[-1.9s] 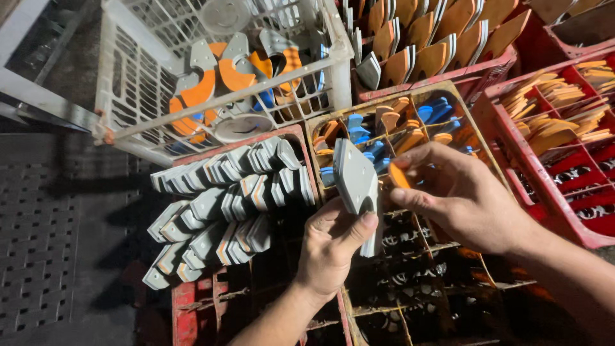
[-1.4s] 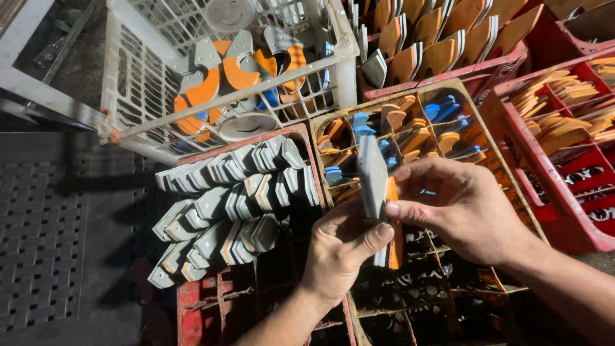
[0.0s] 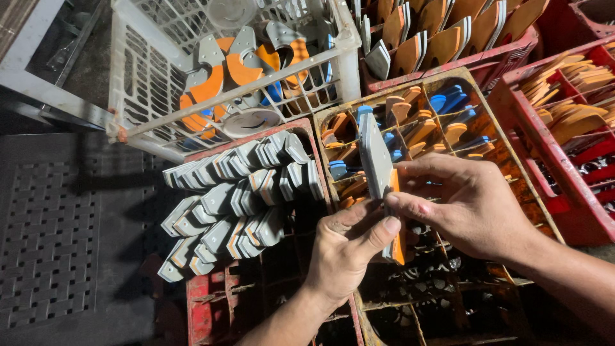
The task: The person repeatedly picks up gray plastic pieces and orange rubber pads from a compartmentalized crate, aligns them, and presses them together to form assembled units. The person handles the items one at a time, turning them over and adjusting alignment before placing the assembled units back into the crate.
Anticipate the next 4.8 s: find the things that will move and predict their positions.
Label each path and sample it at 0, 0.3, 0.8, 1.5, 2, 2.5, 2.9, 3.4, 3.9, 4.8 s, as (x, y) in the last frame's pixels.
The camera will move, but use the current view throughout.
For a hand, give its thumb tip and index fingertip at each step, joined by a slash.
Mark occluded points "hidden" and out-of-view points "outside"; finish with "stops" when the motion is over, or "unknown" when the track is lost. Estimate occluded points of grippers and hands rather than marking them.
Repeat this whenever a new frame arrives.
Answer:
gray curved plastic plate stack: (380, 183) (378, 180) (378, 187) (389, 176) (395, 171) (383, 170) (379, 160) (399, 146) (320, 146) (333, 147)
orange rubber pad: (397, 217) (394, 219) (398, 209) (397, 222) (389, 218) (383, 218) (388, 208) (389, 200) (328, 197) hidden
left hand: (392, 225)/(399, 206) (391, 226)/(396, 205) (394, 240)/(391, 219) (408, 253)/(409, 233) (413, 262)/(402, 218) (399, 242)/(386, 216) (392, 232)/(388, 220) (398, 239)/(353, 176) (367, 215)/(343, 174) (353, 212)/(352, 177)
right hand: (398, 201)/(395, 174) (394, 206)/(393, 180) (409, 206)/(397, 190) (414, 201)/(421, 193) (404, 207)/(417, 206) (389, 207)/(400, 195) (399, 200)/(389, 183) (397, 196)/(393, 178) (403, 174)/(396, 160) (443, 144)/(443, 139)

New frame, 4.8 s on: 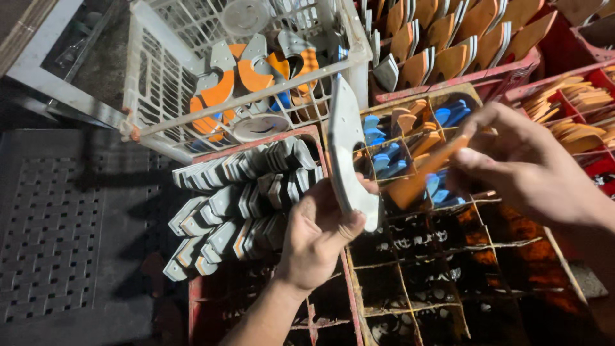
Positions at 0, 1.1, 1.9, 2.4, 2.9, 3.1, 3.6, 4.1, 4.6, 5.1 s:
gray curved plastic plate stack: (346, 154) (389, 176) (406, 162) (432, 184) (416, 190) (414, 191) (413, 190) (408, 195) (403, 197) (430, 219)
orange rubber pad: hidden (387, 217) (394, 213) (406, 228) (402, 231) (400, 230) (401, 232) (399, 235) (396, 237) (420, 257)
orange rubber pad: (425, 173) (404, 208) (419, 232) (430, 248) (423, 250) (422, 250) (422, 251) (418, 251) (413, 254) (435, 270)
left hand: (365, 217)/(363, 183) (419, 250)/(404, 205) (387, 230)/(398, 186) (402, 241)/(406, 206) (408, 241)/(408, 220) (406, 241)/(406, 220) (408, 241)/(408, 217) (404, 241)/(416, 232) (404, 239)/(412, 227) (427, 257)/(417, 265)
right hand: (451, 154)/(450, 150) (406, 215)/(402, 196) (413, 207)/(410, 190) (415, 213)/(403, 198) (406, 211)/(397, 195) (407, 211)/(398, 198) (404, 211)/(399, 201) (403, 216)/(394, 199) (403, 219)/(395, 201) (468, 151)/(407, 202)

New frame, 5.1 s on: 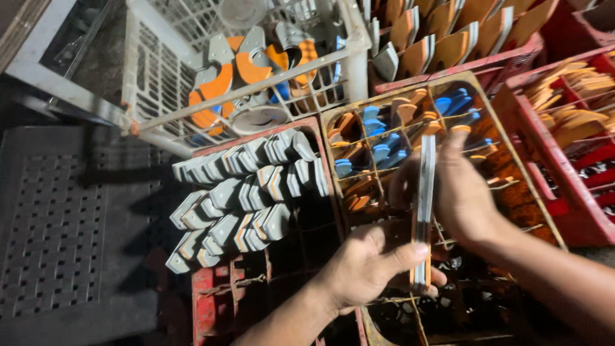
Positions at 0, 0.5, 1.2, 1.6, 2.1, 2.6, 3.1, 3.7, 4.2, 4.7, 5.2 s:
gray curved plastic plate stack: (424, 207) (441, 214) (443, 192) (432, 202) (430, 205) (376, 259) (382, 228) (307, 8) (311, 36) stops
orange rubber pad: (414, 245) (424, 260) (439, 248) (427, 257) (405, 275) (385, 291) (385, 269) (305, 34) (307, 58) stops
orange rubber pad: (429, 258) (446, 269) (489, 265) (462, 279) (450, 296) (403, 286) (391, 263) hidden hidden hidden hidden
left hand: (421, 245)/(412, 253) (389, 204)/(443, 231) (450, 232)/(480, 233) (462, 265)/(457, 264) (459, 285)/(463, 269) (370, 209)/(406, 213) (358, 205)/(397, 209) (415, 225)/(418, 242) (418, 232)/(421, 246) (266, 259)/(261, 250) (279, 244)/(269, 214)
right hand: (459, 137)/(401, 191) (473, 134)/(438, 203) (544, 115)/(480, 186) (503, 134)/(455, 187) (484, 150)/(438, 206) (384, 186)/(382, 227) (389, 167)/(364, 183) outside (387, 80)/(403, 88) (466, 179)/(473, 181) (449, 193)/(456, 186)

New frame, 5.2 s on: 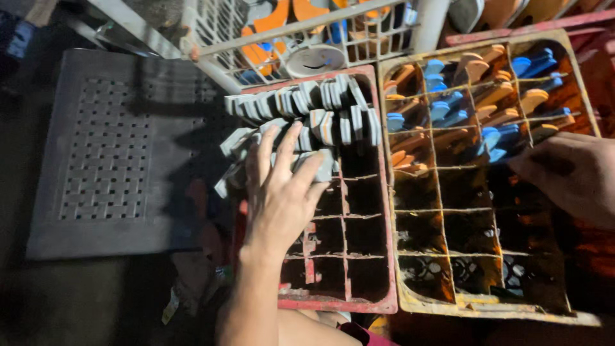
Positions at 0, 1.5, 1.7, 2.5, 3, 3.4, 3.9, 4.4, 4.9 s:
gray curved plastic plate stack: hidden (402, 169) (365, 191) (401, 192) (409, 193) (412, 192) (394, 191) (484, 152) (437, 163)
orange rubber pad: hidden hidden hidden hidden hidden hidden (466, 112) (506, 174) (478, 201)
left hand: (327, 189)/(322, 157) (407, 196)/(403, 178) (380, 199)/(381, 177) (403, 211)/(408, 180) (410, 211)/(412, 177) (411, 210)/(412, 176) (403, 205)/(405, 191) (477, 177)/(491, 162) (447, 186)/(457, 166)
right hand: (511, 162)/(520, 156) (466, 170)/(449, 154) (469, 148)/(456, 136) (470, 141)/(463, 136) (470, 132)/(479, 129) (480, 139)/(471, 131) (508, 108)/(507, 96) (536, 160)/(537, 148) (486, 197)/(478, 173)

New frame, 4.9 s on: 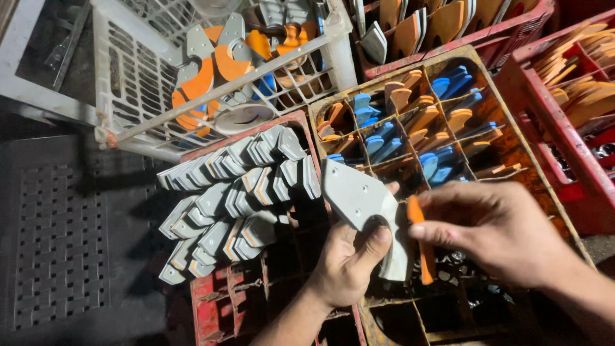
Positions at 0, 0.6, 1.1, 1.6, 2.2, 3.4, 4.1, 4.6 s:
gray curved plastic plate stack: (370, 210) (386, 217) (399, 212) (383, 204) (384, 216) (414, 196) (403, 190) (402, 200)
orange rubber pad: (421, 238) (408, 249) (411, 249) (404, 245) (408, 254) (414, 256) (412, 249) (411, 244)
left hand: (381, 235)/(392, 207) (395, 245)/(400, 206) (401, 249)/(410, 216) (408, 246)/(417, 230) (409, 256)/(415, 224) (448, 294)/(423, 231) (429, 277)/(405, 255) (419, 263)/(405, 252)
right hand: (426, 235)/(418, 208) (414, 239)/(406, 214) (412, 233)/(400, 213) (403, 227)/(406, 210) (415, 231)/(399, 215) (435, 237)/(447, 234) (425, 234)/(431, 225) (431, 223)/(406, 208)

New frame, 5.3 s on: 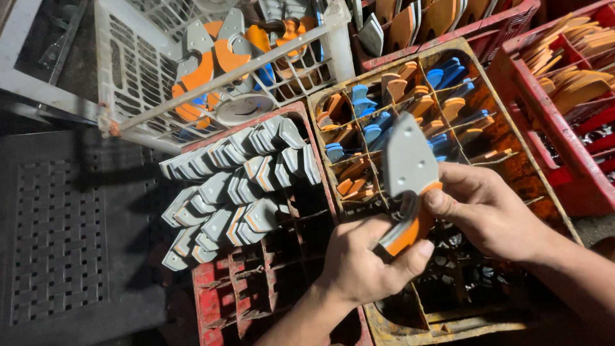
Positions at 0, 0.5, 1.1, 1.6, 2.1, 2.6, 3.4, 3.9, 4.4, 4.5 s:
gray curved plastic plate stack: (408, 175) (409, 176) (406, 166) (458, 177) (419, 191) (536, 106) (577, 47) (550, 69) (492, 125) (489, 129)
orange rubber pad: (414, 224) (414, 222) (413, 205) (428, 239) (422, 252) hidden hidden (526, 146) hidden hidden
left hand: (423, 245)/(403, 239) (422, 239)/(407, 243) (422, 230)/(401, 240) (422, 229)/(417, 187) (420, 237)/(435, 220) (389, 198)/(392, 196) (395, 135)/(394, 136) (389, 155)/(393, 151) (422, 151)/(413, 138) (428, 155)/(419, 148)
right hand: (430, 195)/(405, 183) (427, 190)/(406, 184) (415, 204)/(405, 175) (434, 202)/(415, 175) (418, 213)/(409, 194) (503, 137)/(478, 118) (553, 83)/(529, 83) (527, 97)/(497, 84) (473, 145)/(438, 131) (466, 146)/(436, 128)

